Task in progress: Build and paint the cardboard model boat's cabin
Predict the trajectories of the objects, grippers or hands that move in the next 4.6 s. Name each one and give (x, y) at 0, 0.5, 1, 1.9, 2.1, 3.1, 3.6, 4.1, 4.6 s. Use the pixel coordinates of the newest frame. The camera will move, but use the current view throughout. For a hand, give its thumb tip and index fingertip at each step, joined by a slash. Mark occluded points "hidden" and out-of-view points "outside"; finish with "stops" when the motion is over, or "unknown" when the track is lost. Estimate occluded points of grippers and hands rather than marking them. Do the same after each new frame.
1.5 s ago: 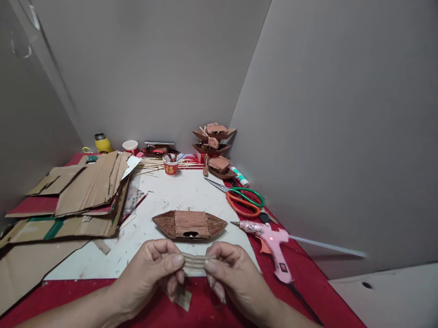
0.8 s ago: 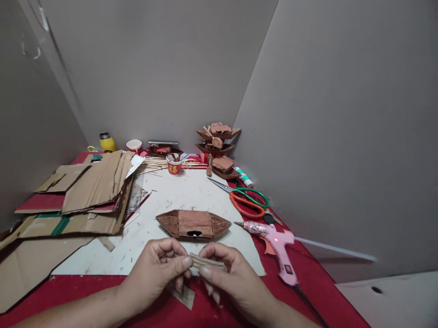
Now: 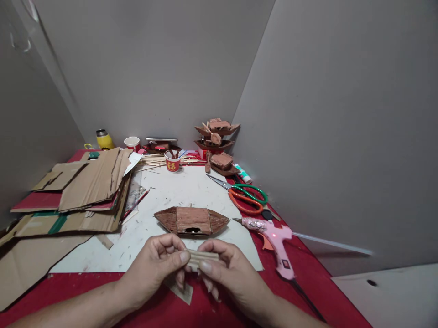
small corrugated cardboard strip: (200, 259) (191, 255) (190, 256) (189, 251) (191, 238) (194, 226) stops
left hand: (191, 252)/(185, 260) (192, 255)/(188, 262) (188, 253)/(187, 262) (190, 247)/(182, 259) (183, 233)/(182, 245) (178, 238)/(187, 231) stops
right hand: (199, 262)/(199, 261) (198, 259)/(201, 261) (197, 262)/(202, 265) (204, 260)/(189, 249) (212, 246)/(200, 238) (214, 234)/(202, 224) (213, 234)/(205, 231) stops

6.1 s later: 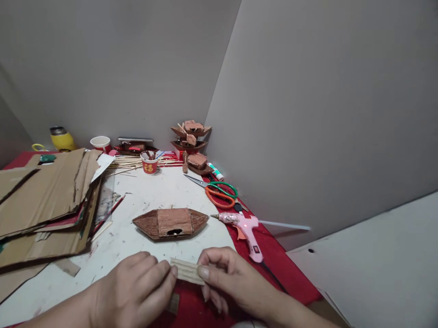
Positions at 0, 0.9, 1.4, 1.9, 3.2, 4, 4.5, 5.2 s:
small corrugated cardboard strip: (188, 272) (152, 259) (151, 265) hidden hidden hidden hidden hidden
small corrugated cardboard strip: (172, 303) (172, 303) (164, 300) (173, 295) (179, 262) (154, 252) (143, 239) (160, 271)
scissors with green and orange handles: (208, 187) (208, 187) (208, 187) (208, 187) (208, 187) (206, 188) (226, 176) (213, 251)
left hand: (161, 291)/(178, 277) (161, 263)/(151, 275) (152, 266)/(145, 277) (166, 275)/(158, 285) (177, 260)/(174, 266) (154, 246)/(152, 238) (143, 231)/(143, 223) (163, 274)/(166, 261)
right hand: (196, 266)/(199, 279) (197, 299)/(198, 295) (178, 310)/(177, 306) (177, 297)/(183, 303) (178, 280)/(189, 287) (214, 196)/(214, 190) (223, 185)/(230, 190) (224, 296)/(219, 274)

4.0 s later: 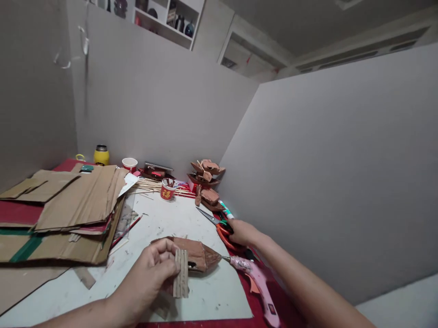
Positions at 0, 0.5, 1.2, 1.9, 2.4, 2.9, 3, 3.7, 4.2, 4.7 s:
small corrugated cardboard strip: (181, 273) (176, 258) (214, 306) outside outside outside outside outside (151, 267) (172, 292)
scissors with green and orange handles: (219, 224) (244, 217) (231, 291) outside outside outside outside outside outside outside
left hand: (185, 266)/(181, 259) (186, 246)/(177, 241) (209, 285)/(202, 280) outside outside outside outside outside (160, 271)/(158, 268) (136, 270)/(134, 262)
right hand: (227, 235)/(226, 229) (241, 224)/(247, 231) outside/(239, 319) outside outside outside outside outside outside outside

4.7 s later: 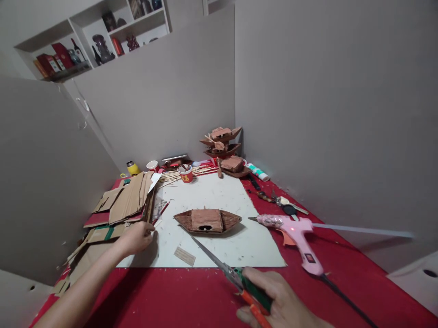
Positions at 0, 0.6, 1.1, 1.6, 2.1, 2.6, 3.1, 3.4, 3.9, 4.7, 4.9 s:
small corrugated cardboard strip: (172, 243) (175, 265) (177, 262) (174, 260) (178, 264) (191, 271) (196, 276) (198, 279) (186, 282) (194, 285) (192, 284)
scissors with green and orange handles: (235, 278) (233, 280) (230, 286) (230, 289) (232, 287) (239, 292) (245, 298) (249, 301) (258, 307) (254, 309) (253, 311)
left hand: (162, 237)/(161, 232) (179, 264)/(175, 255) (184, 260)/(179, 255) (180, 261)/(171, 256) (185, 264)/(177, 262) (199, 271)/(191, 272) (205, 275)/(197, 275) (208, 279)/(200, 282) (193, 281)/(192, 289) (197, 287)/(202, 300) (195, 288)/(200, 301)
right hand: (238, 309)/(259, 303) (237, 322)/(244, 307) outside/(240, 312) outside/(252, 319) outside/(255, 317) outside/(264, 320) outside/(272, 327) outside outside outside outside

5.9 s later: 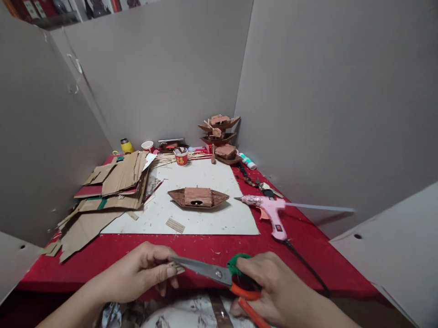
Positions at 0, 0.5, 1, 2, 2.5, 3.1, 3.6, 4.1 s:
small corrugated cardboard strip: (175, 225) (175, 225) (178, 225) (181, 224) (181, 234) (182, 236) (180, 242) (166, 239)
small corrugated cardboard strip: (174, 267) (153, 220) hidden hidden hidden (155, 223) stops
scissors with green and orange handles: (227, 277) (237, 255) (235, 248) (228, 245) (225, 252) (228, 258) (229, 260) (242, 257)
left hand: (178, 268)/(177, 284) (162, 218)/(160, 221) (173, 231)/(181, 222) (187, 231)/(185, 226) (187, 238)/(186, 231) (187, 239)/(187, 246) (186, 244)/(185, 251) (181, 240)/(172, 234)
right hand: (233, 297)/(256, 290) (231, 279)/(254, 275) (230, 268)/(251, 268) (230, 274)/(239, 264) (229, 284)/(243, 272) (231, 282)/(249, 276) (230, 283)/(252, 274) (241, 278)/(264, 275)

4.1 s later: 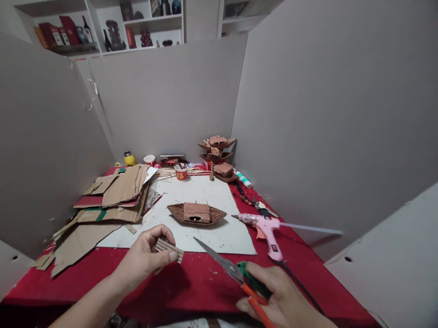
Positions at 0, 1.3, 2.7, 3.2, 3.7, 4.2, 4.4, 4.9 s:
small corrugated cardboard strip: (170, 250) (185, 256) (185, 268) (187, 263) (185, 264) (179, 267) (172, 256) (158, 236)
scissors with green and orange handles: (240, 276) (227, 275) (227, 283) (230, 283) (231, 286) (231, 290) (229, 293) (215, 277)
left hand: (182, 253)/(173, 248) (187, 277)/(192, 277) (185, 289)/(195, 298) (193, 264)/(192, 280) (192, 267)/(194, 286) (191, 274)/(189, 296) (183, 276)/(173, 302) (164, 234)/(166, 230)
right hand: (239, 299)/(262, 296) (237, 309)/(247, 295) (231, 321)/(247, 302) (234, 323)/(251, 302) (232, 324)/(249, 302) (233, 319)/(254, 302) (234, 326)/(258, 308) (231, 288)/(241, 288)

